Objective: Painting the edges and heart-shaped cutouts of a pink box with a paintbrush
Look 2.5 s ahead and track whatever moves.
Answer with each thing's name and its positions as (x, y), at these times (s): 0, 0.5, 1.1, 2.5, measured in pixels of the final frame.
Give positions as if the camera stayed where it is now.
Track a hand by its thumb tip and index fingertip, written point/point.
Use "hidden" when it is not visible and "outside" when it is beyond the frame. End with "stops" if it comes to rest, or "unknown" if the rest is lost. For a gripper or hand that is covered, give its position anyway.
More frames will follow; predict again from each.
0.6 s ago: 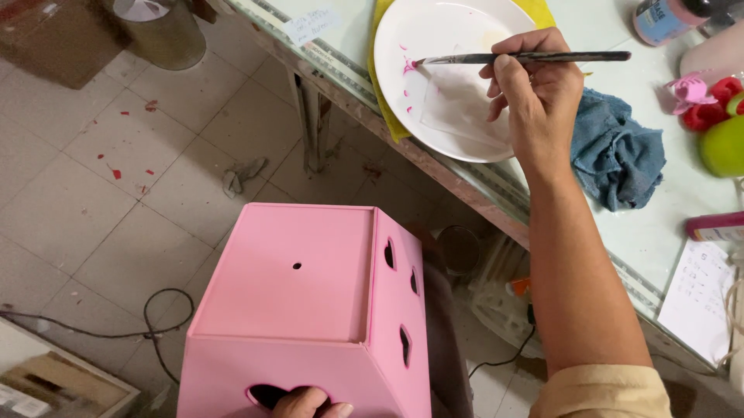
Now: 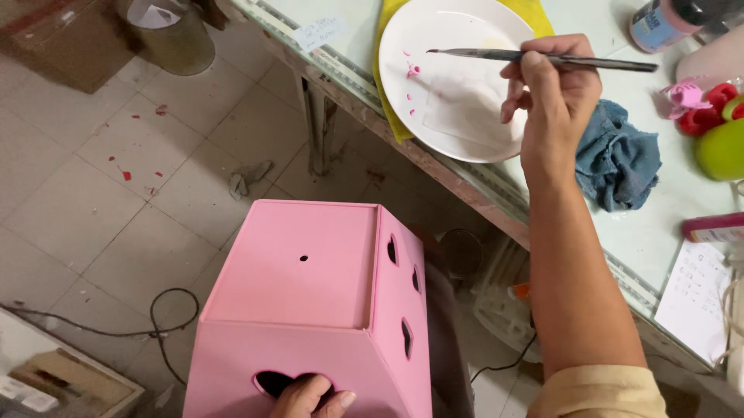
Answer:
pink box with heart cutouts: (316, 316) (319, 313) (312, 323) (299, 391)
black-handled paintbrush: (541, 58) (582, 204) (510, 104) (365, 359)
left hand: (350, 398)/(332, 398) (353, 412)/(334, 366) outside/(334, 390) outside
right hand: (533, 56)/(529, 53) (600, 210)/(590, 203) (497, 99)/(490, 102) (329, 374)/(335, 373)

